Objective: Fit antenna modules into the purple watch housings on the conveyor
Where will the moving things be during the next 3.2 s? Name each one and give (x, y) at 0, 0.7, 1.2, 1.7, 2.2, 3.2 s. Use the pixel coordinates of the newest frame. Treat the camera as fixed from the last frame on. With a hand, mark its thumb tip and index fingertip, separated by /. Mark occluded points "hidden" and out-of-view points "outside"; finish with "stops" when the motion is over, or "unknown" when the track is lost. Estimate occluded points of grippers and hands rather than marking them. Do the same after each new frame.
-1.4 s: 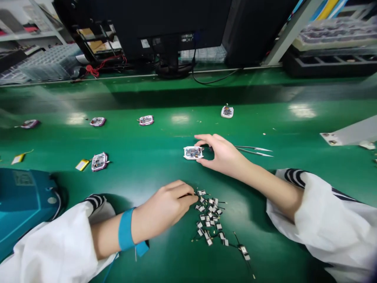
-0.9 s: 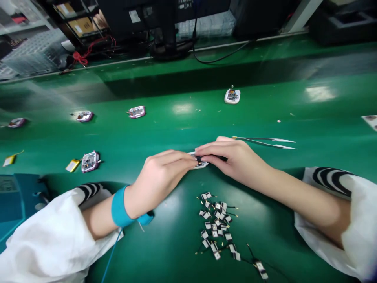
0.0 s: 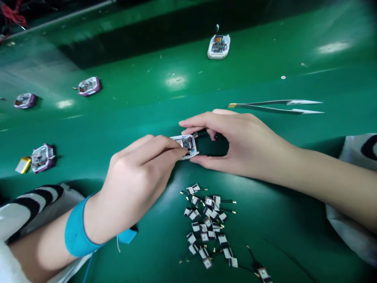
black pressing stick: (205, 131) (206, 132) (206, 134) (233, 118) (222, 140) (205, 150)
left hand: (181, 158)/(190, 156) (178, 154)/(187, 155) (178, 152)/(184, 153) (180, 153)/(185, 154) (180, 155)/(184, 160) (179, 154)/(180, 160)
right hand: (192, 157)/(179, 129) (194, 156)/(183, 133) (193, 156)/(183, 135) (219, 124)/(200, 122) (210, 143)/(200, 125) (193, 150)/(200, 159)

